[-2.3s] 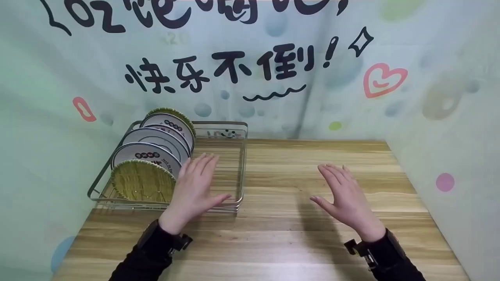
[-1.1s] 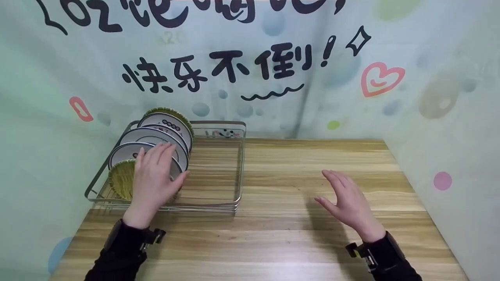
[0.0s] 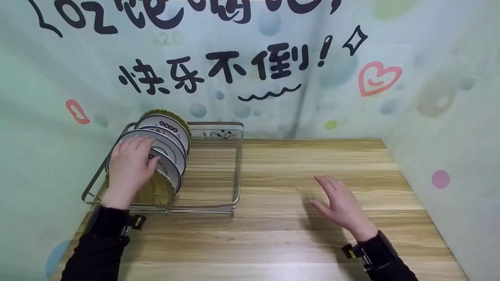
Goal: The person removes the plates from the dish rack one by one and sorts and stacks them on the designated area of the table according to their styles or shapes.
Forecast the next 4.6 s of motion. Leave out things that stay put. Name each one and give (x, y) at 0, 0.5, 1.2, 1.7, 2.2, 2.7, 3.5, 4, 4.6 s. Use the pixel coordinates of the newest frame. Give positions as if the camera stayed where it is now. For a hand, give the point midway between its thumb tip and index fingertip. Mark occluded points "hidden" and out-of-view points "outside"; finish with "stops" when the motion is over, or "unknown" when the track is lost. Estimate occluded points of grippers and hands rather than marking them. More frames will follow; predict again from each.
white plate with red characters: (159, 166) (159, 166) (154, 163) (152, 163) (156, 162) (166, 154) (185, 144) (192, 140) (209, 140)
left hand: (154, 144) (151, 145) (152, 144) (147, 147) (147, 139) (148, 127) (162, 116) (161, 113) (174, 117)
right hand: (312, 183) (304, 184) (297, 181) (295, 179) (293, 178) (292, 177) (287, 174) (284, 174) (281, 175)

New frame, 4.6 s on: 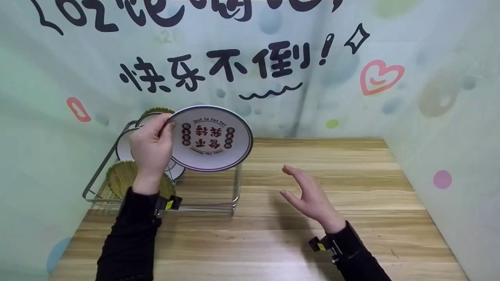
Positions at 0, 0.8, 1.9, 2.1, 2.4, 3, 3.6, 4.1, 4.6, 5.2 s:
white plate with red characters: (209, 138) (231, 145) (252, 152) (254, 152) (260, 150) (278, 147) (290, 152) (306, 155) (319, 154) (335, 153)
left hand: (174, 115) (197, 123) (219, 130) (221, 131) (224, 130) (217, 133) (213, 142) (206, 147) (196, 147) (180, 144)
right hand: (281, 174) (269, 160) (283, 160) (286, 159) (291, 156) (306, 155) (316, 161) (331, 165) (343, 165) (358, 165)

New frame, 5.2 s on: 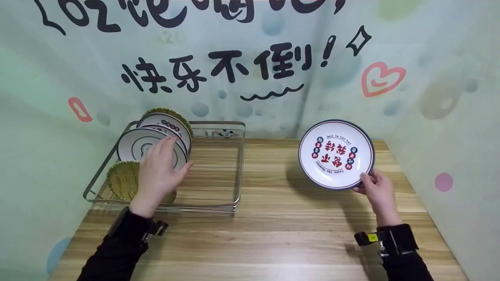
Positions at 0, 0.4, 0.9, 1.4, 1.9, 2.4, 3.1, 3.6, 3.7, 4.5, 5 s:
white plate with red characters: (336, 155) (345, 154) (353, 155) (361, 154) (364, 157) (364, 160) (364, 165) (363, 167) stops
left hand: (182, 145) (170, 144) (161, 137) (153, 131) (149, 129) (152, 131) stops
right hand: (360, 167) (369, 168) (376, 168) (382, 167) (384, 169) (383, 172) (386, 176) (384, 179) (382, 181) (379, 185) (377, 172)

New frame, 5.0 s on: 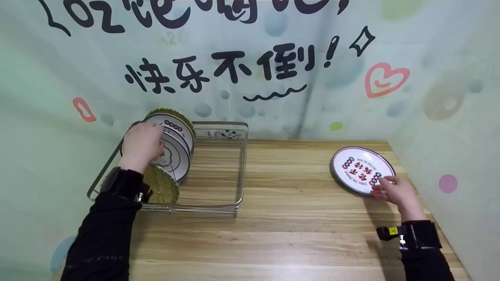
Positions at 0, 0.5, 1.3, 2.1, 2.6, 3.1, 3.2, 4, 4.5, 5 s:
white plate with black flower emblem: (161, 157) (161, 157) (161, 157) (158, 157) (157, 156) (160, 151) (160, 149) (171, 141) (184, 136) (192, 136)
left hand: (157, 134) (154, 131) (159, 128) (161, 129) (158, 129) (150, 126) (148, 125) (152, 118) (161, 109) (158, 112)
right hand: (380, 173) (366, 166) (349, 164) (344, 164) (343, 164) (341, 166) (340, 165) (330, 162) (326, 163) (325, 166)

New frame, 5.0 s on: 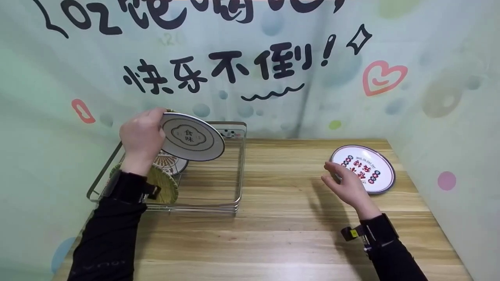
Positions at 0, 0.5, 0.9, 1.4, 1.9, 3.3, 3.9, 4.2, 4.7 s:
white plate with black flower emblem: (188, 136) (194, 135) (201, 134) (211, 137) (217, 135) (245, 146) (255, 151) (259, 152) (264, 154)
left hand: (155, 112) (158, 111) (165, 111) (173, 116) (178, 116) (208, 127) (218, 132) (221, 135) (227, 136)
right hand: (323, 164) (319, 166) (312, 166) (304, 167) (295, 168) (281, 157) (284, 157) (288, 156) (296, 155)

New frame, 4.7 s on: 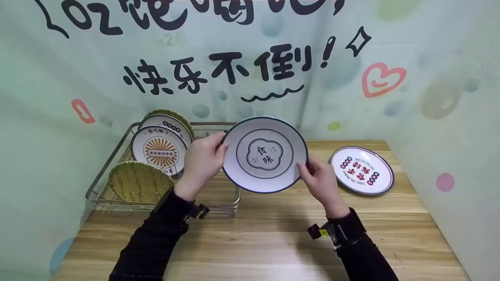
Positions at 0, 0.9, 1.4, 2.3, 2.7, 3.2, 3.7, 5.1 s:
white plate with black flower emblem: (264, 155) (276, 153) (286, 151) (300, 154) (309, 155) (319, 156) (330, 157) (363, 161)
left hand: (227, 137) (230, 139) (222, 144) (220, 154) (215, 156) (208, 157) (200, 160) (153, 155)
right hand: (295, 156) (307, 153) (315, 153) (328, 158) (336, 159) (346, 160) (356, 162) (389, 169)

